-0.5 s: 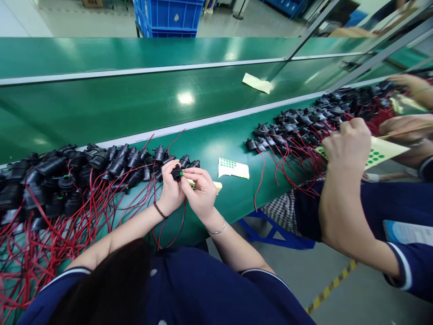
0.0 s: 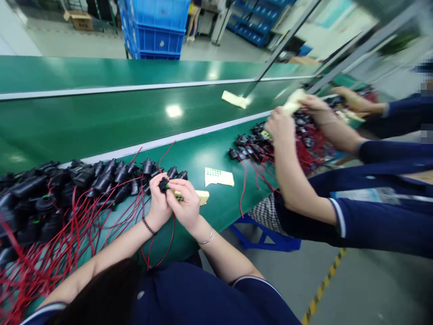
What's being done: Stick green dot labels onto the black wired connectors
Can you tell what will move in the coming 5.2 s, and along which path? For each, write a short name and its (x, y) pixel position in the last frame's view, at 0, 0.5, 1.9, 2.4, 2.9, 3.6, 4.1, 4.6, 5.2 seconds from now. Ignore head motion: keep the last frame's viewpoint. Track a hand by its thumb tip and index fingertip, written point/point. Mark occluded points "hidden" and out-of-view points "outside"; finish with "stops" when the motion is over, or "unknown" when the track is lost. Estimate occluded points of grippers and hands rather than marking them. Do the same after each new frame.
black connector with red wires: (164, 185) (162, 186) (129, 168) (125, 173) (122, 177) hidden hidden hidden hidden
yellow sheet of green dot labels: (198, 197) (198, 197) (198, 197) (199, 191) (219, 178) (214, 179) hidden hidden (218, 183)
left hand: (169, 189)/(163, 178) (168, 186)/(159, 176) (145, 174)/(129, 158) unknown
right hand: (170, 190)/(165, 186) (169, 195)/(163, 191) (202, 173)/(202, 168) (210, 182)/(211, 173) (223, 177)/(229, 170) (212, 183)/(219, 172) unknown

